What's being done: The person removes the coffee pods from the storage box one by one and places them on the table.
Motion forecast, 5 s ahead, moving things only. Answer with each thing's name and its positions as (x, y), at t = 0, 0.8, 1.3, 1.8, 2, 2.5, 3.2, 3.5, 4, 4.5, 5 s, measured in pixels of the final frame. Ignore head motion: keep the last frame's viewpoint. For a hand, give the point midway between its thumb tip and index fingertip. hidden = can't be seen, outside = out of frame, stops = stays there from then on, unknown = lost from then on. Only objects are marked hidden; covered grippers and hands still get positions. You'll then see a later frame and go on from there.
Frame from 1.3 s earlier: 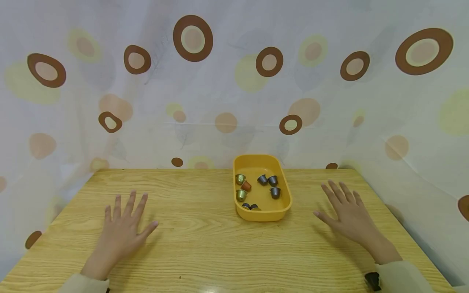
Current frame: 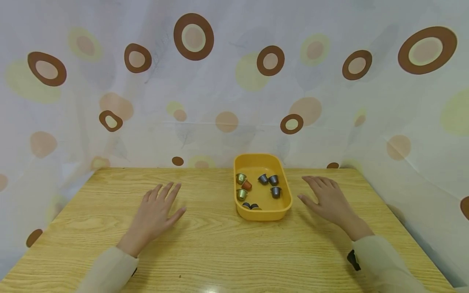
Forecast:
yellow plastic storage box: (262, 187) (262, 187) (262, 187) (262, 187) (262, 187) (262, 187) (262, 187) (261, 189) (258, 192) (252, 196) (246, 200)
left hand: (190, 195) (213, 188) (227, 186) (239, 185) (241, 186) (243, 186) (243, 186) (242, 187) (238, 191) (232, 195) (225, 200)
right hand: (304, 185) (291, 180) (286, 177) (284, 176) (284, 176) (285, 177) (285, 176) (284, 178) (281, 180) (276, 184) (271, 188)

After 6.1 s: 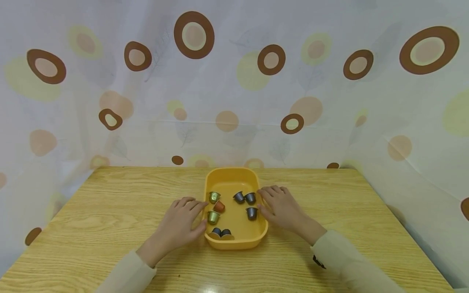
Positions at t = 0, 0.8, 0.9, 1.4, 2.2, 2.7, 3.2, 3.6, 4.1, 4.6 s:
dark gray coffee pod: (252, 213) (252, 213) (252, 213) (252, 213) (252, 213) (252, 213) (252, 213) (252, 213) (242, 216) (243, 216)
left hand: (214, 209) (208, 214) (208, 215) (207, 215) (209, 202) (210, 197) stops
right hand: (262, 197) (258, 201) (257, 201) (256, 202) (253, 195) (249, 200) (246, 207) (246, 211) (247, 213) (248, 214)

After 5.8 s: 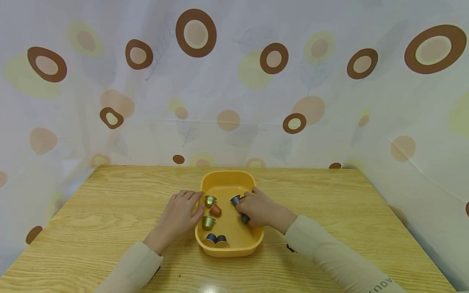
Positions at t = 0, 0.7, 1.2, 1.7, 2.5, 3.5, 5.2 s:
dark gray coffee pod: (245, 217) (243, 214) (244, 212) (247, 204) (257, 192) (277, 196) (278, 200)
right hand: (250, 214) (247, 212) (246, 209) (249, 204) (257, 190) (276, 195) (276, 199)

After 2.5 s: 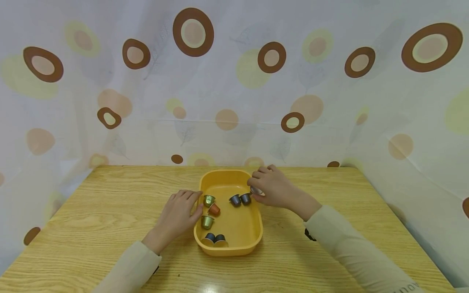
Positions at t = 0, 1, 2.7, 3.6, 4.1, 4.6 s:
dark gray coffee pod: (256, 191) (275, 195) (276, 199) stops
right hand: (255, 189) (274, 194) (275, 198) (272, 191) (266, 187) (256, 186)

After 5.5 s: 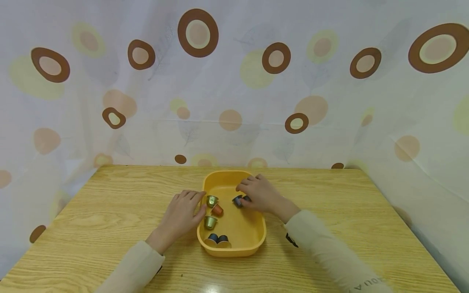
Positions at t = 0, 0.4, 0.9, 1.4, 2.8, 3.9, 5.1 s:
dark gray coffee pod: (238, 201) (238, 201) (238, 201) (238, 201) (237, 202) (238, 199) (247, 188)

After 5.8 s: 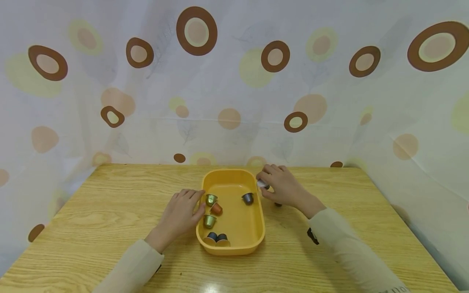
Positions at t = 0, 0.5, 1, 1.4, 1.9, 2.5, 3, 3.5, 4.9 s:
dark gray coffee pod: (263, 185) (275, 186) (285, 188) (290, 190) (292, 194) (293, 196) (293, 197) (293, 197) hidden
right hand: (264, 183) (275, 185) (285, 187) (288, 190) (291, 193) (291, 195) (291, 195) (290, 193) (262, 187)

